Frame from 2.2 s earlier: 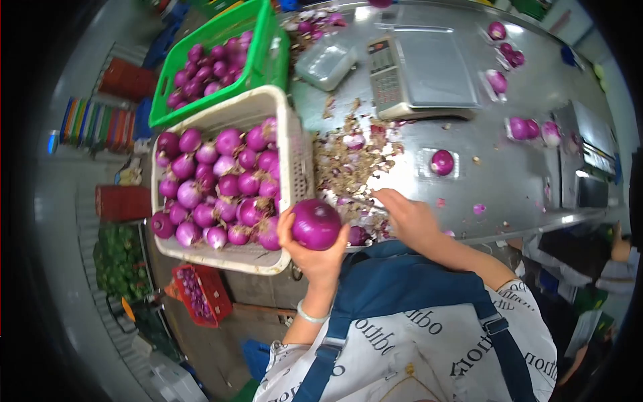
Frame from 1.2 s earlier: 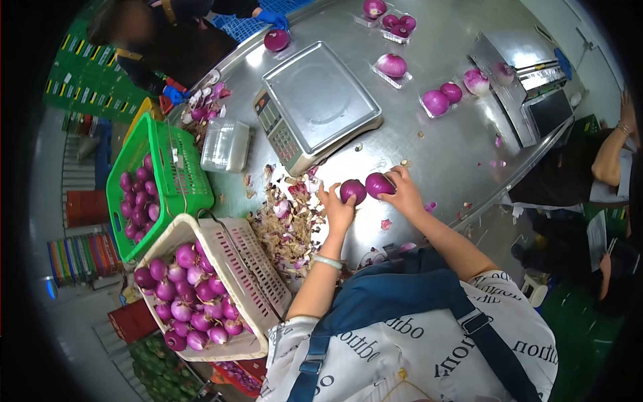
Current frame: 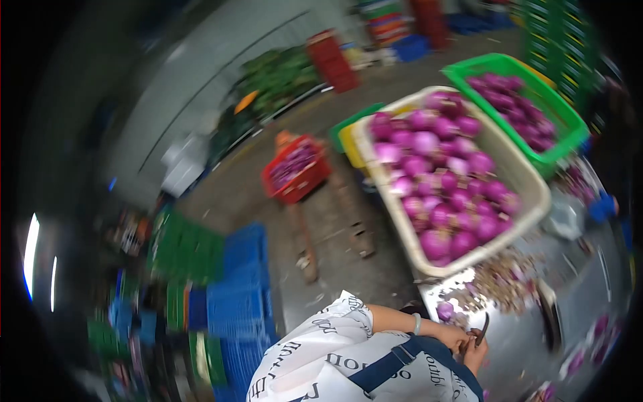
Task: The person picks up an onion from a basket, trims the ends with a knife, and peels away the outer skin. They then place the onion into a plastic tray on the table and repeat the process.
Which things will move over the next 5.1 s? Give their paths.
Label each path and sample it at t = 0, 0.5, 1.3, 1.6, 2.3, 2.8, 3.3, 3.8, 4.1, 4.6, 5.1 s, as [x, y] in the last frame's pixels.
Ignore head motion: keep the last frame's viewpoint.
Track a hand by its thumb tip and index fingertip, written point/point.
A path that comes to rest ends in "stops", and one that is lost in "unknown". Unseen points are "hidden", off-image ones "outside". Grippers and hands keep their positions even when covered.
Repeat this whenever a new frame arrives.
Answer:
curved knife: [483, 330] [392, 333] [401, 338] [402, 338] [408, 332] [403, 345] [445, 344] [487, 339] [503, 353] [526, 344] [553, 349]
clear plastic tray: hidden hidden hidden hidden hidden hidden hidden hidden hidden [560, 216] [571, 264]
left hand: [454, 354]/[461, 349] [339, 357]/[337, 354] [346, 377]/[347, 377] [349, 373]/[350, 371] [354, 378]/[354, 374] [354, 364]/[354, 363] [409, 327]/[404, 325] [474, 321]/[470, 316] [534, 290]/[540, 278] [557, 225]/[556, 226] [563, 272]/[561, 272]
right hand: [472, 338]/[472, 333] [406, 339]/[401, 336] [412, 351]/[410, 344] [412, 351]/[412, 343] [416, 343]/[416, 336] [410, 361]/[411, 353] [442, 339]/[441, 332] [471, 341]/[474, 335] [486, 353]/[490, 348] [511, 352]/[512, 346] [567, 334]/[567, 329]

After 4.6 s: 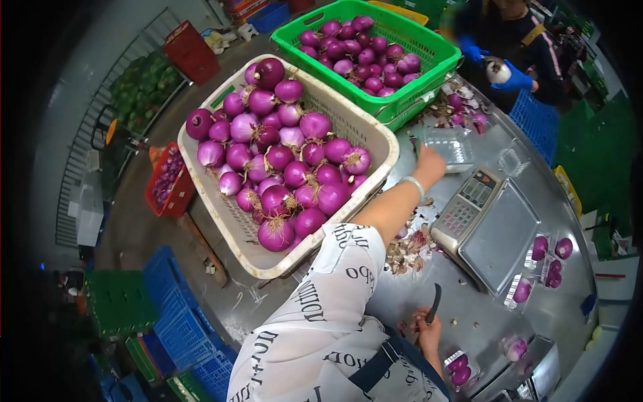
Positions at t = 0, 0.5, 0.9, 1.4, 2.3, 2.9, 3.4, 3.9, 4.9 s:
curved knife: [435, 306] [469, 312] [457, 317] [444, 321] [397, 284] [373, 321] [356, 322] [339, 323] [374, 334]
clear plastic tray: [447, 149] [474, 198] [440, 278] [433, 295] stops
dark red onion: [268, 72] [268, 72] [268, 72] [270, 73] [278, 128] [334, 290] [323, 315] [307, 308] [333, 297]
left hand: [437, 166]/[437, 166] [450, 228]/[447, 228] [381, 331]/[394, 321] [267, 108]/[252, 77] [240, 136]/[266, 110] [309, 296]/[346, 278] [302, 336]/[339, 288] [320, 335]/[295, 306] [310, 306]/[347, 278]
right hand: [419, 317]/[418, 311] [481, 294]/[482, 287] [445, 314]/[444, 319] [427, 329]/[436, 321] [385, 290]/[390, 283] [383, 318]/[388, 306] [369, 323]/[367, 306] [363, 327]/[361, 310] [396, 337]/[392, 321]

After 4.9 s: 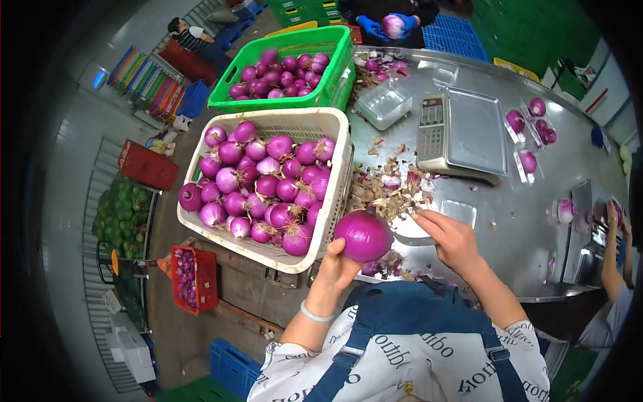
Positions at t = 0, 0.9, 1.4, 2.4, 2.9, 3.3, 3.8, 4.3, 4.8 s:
curved knife: [414, 240] [399, 242] [457, 212] [490, 226] [504, 242] [535, 267] [545, 271] [557, 282] [526, 277]
clear plastic tray: [458, 214] [458, 214] [458, 214] [462, 216] [483, 236] [512, 253] [514, 254] [543, 249] [543, 249]
dark red onion: [363, 235] [382, 246] [432, 220] [480, 139] [480, 145] [537, 216] [514, 251] [546, 247] [546, 247]
left hand: [344, 240]/[362, 214] [391, 260]/[378, 241] [434, 241]/[430, 202] [462, 165]/[447, 140] [482, 158]/[479, 127] [532, 232]/[540, 205] [523, 211]/[530, 194] [396, 115]/[388, 113] [396, 110]/[390, 106]
right hand: [435, 234]/[417, 215] [425, 246]/[415, 225] [441, 230]/[438, 214] [480, 232]/[487, 229] [495, 248]/[495, 244] [527, 268]/[526, 267] [535, 270]/[534, 269] [551, 278]/[553, 282] [521, 276]/[527, 269]

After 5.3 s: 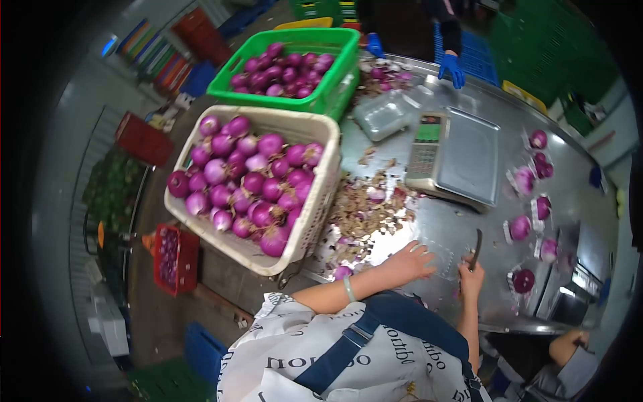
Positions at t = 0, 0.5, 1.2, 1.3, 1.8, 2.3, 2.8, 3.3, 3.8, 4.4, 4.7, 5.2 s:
curved knife: [476, 251] [458, 259] [404, 247] [398, 251] [352, 263] [364, 289] [366, 279] [367, 271] [383, 257] [430, 264] [457, 230] [439, 240]
clear plastic tray: [430, 261] [442, 245] stops
red onion: [238, 126] [238, 126] [236, 127] [248, 154] [332, 259] [327, 263] [356, 268] [345, 267] [328, 263] [422, 248] [444, 237] [434, 235]
left hand: [420, 278]/[431, 266] [227, 155]/[215, 136] [235, 135]/[233, 121] [238, 162]/[244, 137] [321, 273]/[347, 237] [328, 284]/[334, 238] [338, 268]/[364, 254] [334, 277]/[347, 243] [326, 281]/[315, 241] [355, 276]/[353, 245] [273, 209]/[264, 195] [229, 154]/[219, 137]
right hand: [459, 263]/[463, 258] [447, 272]/[452, 264] [401, 257]/[399, 247] [399, 255]/[394, 244] [380, 263]/[366, 242] [385, 280]/[376, 260] [367, 273]/[370, 258] [391, 273]/[382, 253] [395, 274]/[390, 253] [421, 254]/[431, 245] [439, 241]/[451, 234] [432, 248]/[440, 231]

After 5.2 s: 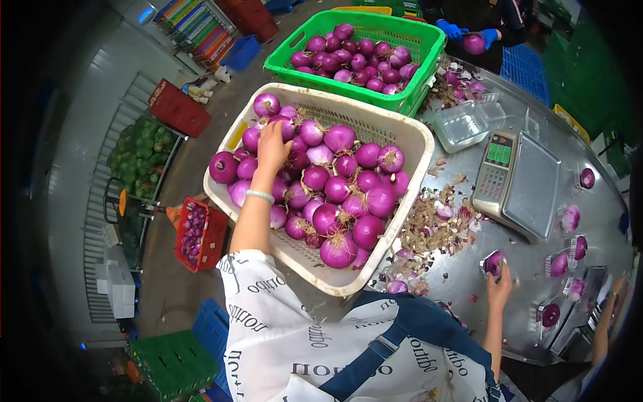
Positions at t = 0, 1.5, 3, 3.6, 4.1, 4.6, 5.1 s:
curved knife: [498, 269] [468, 272] [442, 296] [442, 308] [482, 289] [519, 281] [518, 292]
red onion: [281, 128] [429, 301] [434, 293] [421, 288] [472, 294] [511, 286] [506, 284]
left hand: [292, 143]/[283, 121] [425, 320]/[426, 266] [406, 293]/[427, 269] [424, 301]/[390, 258] [455, 288]/[455, 266] [495, 271]/[497, 264] [497, 270]/[498, 266]
right hand: [490, 276]/[501, 261] [467, 290]/[465, 268] [462, 296]/[459, 276] [461, 299]/[460, 281] [458, 310]/[478, 276] [501, 289]/[516, 283] [503, 295]/[514, 289]

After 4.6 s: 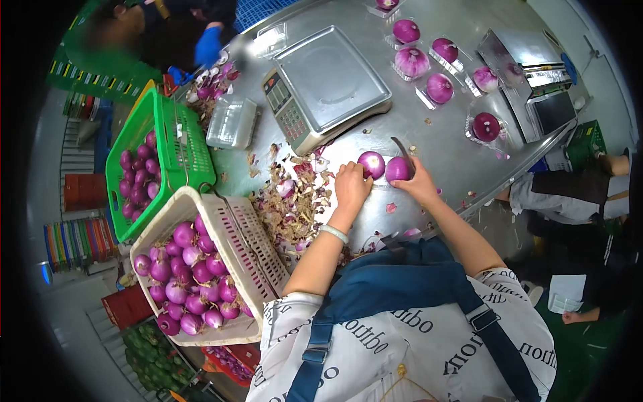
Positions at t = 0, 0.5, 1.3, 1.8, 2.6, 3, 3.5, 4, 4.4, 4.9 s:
curved knife: [404, 155] [416, 161] [420, 163] [438, 172] [430, 167] [464, 181] [458, 255] [426, 253] [415, 224] [392, 186]
clear plastic tray: [382, 170] [381, 170] [390, 168] [410, 181] [466, 170] [500, 187] [514, 187] hidden hidden hidden
red onion: [371, 165] [370, 162] [371, 164] [397, 175] [458, 166] [495, 194] [508, 197] hidden hidden hidden
red onion: [399, 170] [395, 172] [396, 171] [423, 180] [481, 171] [512, 183] [523, 180] hidden hidden hidden
left hand: [369, 178]/[363, 172] [370, 175]/[365, 172] [343, 172]/[337, 167] [383, 190]/[370, 172] [426, 140]/[432, 134] [438, 200]/[440, 191] [377, 248]/[380, 243] [371, 234]/[372, 229] [292, 142]/[289, 137] [240, 135]/[233, 137]
right hand: [393, 182]/[405, 158] [405, 180]/[410, 164] [411, 181]/[415, 167] [438, 187]/[441, 180] [440, 175]/[442, 164] [465, 202]/[469, 196] [447, 264]/[449, 255] [421, 264]/[422, 253] [413, 241]/[411, 232] [401, 196]/[396, 192]

